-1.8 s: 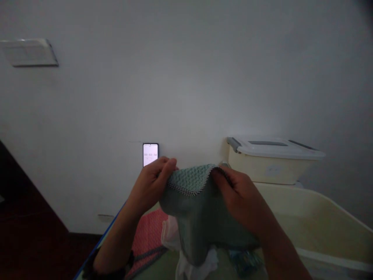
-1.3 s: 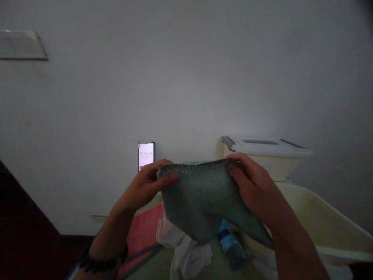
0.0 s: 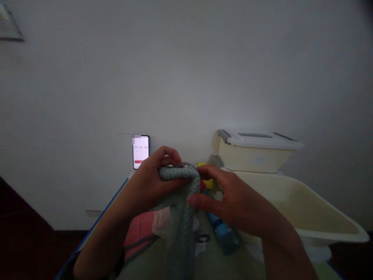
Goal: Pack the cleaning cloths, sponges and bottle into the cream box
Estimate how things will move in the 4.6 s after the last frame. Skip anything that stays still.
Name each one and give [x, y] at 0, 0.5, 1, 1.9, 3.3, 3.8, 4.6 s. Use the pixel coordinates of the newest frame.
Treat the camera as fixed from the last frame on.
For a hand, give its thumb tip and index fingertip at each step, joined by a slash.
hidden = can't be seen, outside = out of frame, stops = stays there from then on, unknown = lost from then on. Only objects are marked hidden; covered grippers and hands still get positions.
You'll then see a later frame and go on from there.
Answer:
green cleaning cloth with checkered trim: [182, 214] [201, 200] [189, 200] [189, 216] [189, 188] [192, 201] [187, 211]
left hand: [191, 178]/[180, 164] [187, 171]/[178, 159] [172, 168]/[166, 149] [185, 187]/[189, 177] [151, 148]/[147, 152] [191, 170]/[187, 175] [189, 184]/[187, 182]
right hand: [189, 200]/[189, 179] [212, 161]/[210, 165] [222, 168]/[223, 176] [198, 194]/[192, 173] [234, 150]/[236, 154] [200, 168]/[200, 171] [198, 186]/[186, 185]

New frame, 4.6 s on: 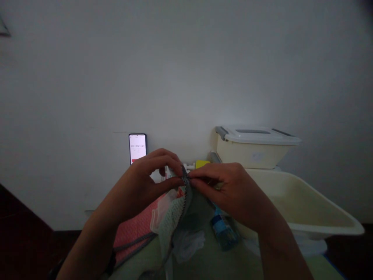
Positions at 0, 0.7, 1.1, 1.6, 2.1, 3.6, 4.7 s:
green cleaning cloth with checkered trim: [182, 208] [180, 215] [177, 214] [176, 213] [178, 222] [187, 202] [176, 210]
left hand: [185, 181]/[182, 179] [179, 181]/[180, 177] [178, 182]/[184, 179] [178, 181]/[183, 179] [181, 183]/[186, 180] [168, 162]/[165, 158] [185, 176]/[187, 170]
right hand: [193, 183]/[182, 182] [188, 182]/[180, 186] [190, 188]/[183, 182] [188, 187]/[181, 186] [191, 189]/[189, 192] [210, 171]/[207, 164] [190, 178]/[188, 176]

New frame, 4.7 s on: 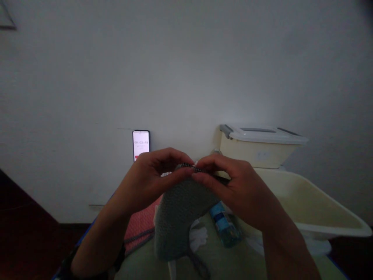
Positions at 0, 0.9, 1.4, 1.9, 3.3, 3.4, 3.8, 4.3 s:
green cleaning cloth with checkered trim: [182, 206] [189, 217] [204, 200] [217, 174] [198, 187] [187, 200] [205, 206] [197, 194]
left hand: [191, 173]/[192, 167] [197, 181]/[198, 179] [196, 187]/[196, 182] [190, 168]/[189, 175] [194, 175]/[192, 169] [196, 176]/[192, 171] [191, 189]/[194, 168] [181, 169]/[178, 164]
right hand: [196, 175]/[194, 173] [199, 171]/[200, 174] [244, 138]/[244, 144] [265, 133]/[265, 135] [203, 180]/[199, 165] [200, 181]/[194, 174] [210, 164]/[207, 165] [219, 162]/[222, 165]

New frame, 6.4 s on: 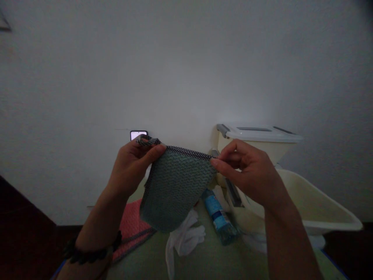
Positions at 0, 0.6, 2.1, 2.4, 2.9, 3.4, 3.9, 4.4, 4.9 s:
green cleaning cloth with checkered trim: [175, 185] [174, 185] [181, 209] [182, 209] [190, 207] [214, 174] [212, 165] stops
left hand: [164, 147]/[159, 151] [166, 146]/[163, 153] [186, 179]/[190, 174] [190, 186]/[193, 175] [192, 194]/[188, 192] [178, 187]/[180, 182] [173, 168]/[172, 156] [176, 169]/[172, 162] [173, 170]/[168, 168]
right hand: [212, 163]/[221, 164] [212, 165]/[221, 165] [196, 183]/[194, 175] [202, 175]/[196, 174] [219, 158]/[217, 153] [249, 139]/[246, 136] [254, 139]/[248, 134] [251, 138]/[246, 132] [249, 139]/[244, 133]

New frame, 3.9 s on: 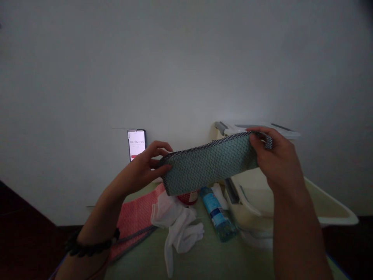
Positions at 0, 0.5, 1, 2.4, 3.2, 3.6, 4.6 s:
green cleaning cloth with checkered trim: [210, 163] [209, 165] [209, 164] [186, 190] [188, 184] [176, 191] [180, 181]
left hand: [171, 167]/[170, 155] [173, 168]/[170, 160] [171, 168]/[166, 167] [177, 173]/[173, 168] [164, 165]/[163, 161] [157, 150]/[152, 146] [171, 154]/[172, 150]
right hand: [251, 137]/[246, 132] [248, 136]/[244, 130] [246, 137]/[241, 131] [198, 170]/[200, 164] [208, 162]/[214, 167] [205, 156]/[212, 161] [195, 168]/[193, 155]

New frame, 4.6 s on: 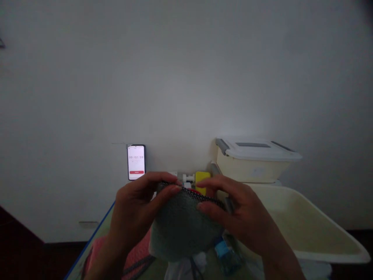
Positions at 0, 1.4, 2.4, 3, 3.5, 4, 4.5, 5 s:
green cleaning cloth with checkered trim: [184, 222] [204, 215] [195, 234] [179, 215] [179, 223] [182, 210] [182, 241] [180, 228]
left hand: [173, 186]/[174, 183] [189, 219]/[197, 208] [186, 212]/[191, 207] [171, 190]/[174, 175] [172, 193]/[176, 196] [153, 182]/[154, 178] [178, 205]/[178, 207] [162, 193]/[163, 199]
right hand: [199, 204]/[196, 188] [219, 172]/[214, 174] [186, 196]/[182, 195] [188, 188]/[187, 185] [182, 200]/[179, 190] [196, 193]/[193, 200] [181, 210]/[173, 208] [200, 205]/[199, 206]

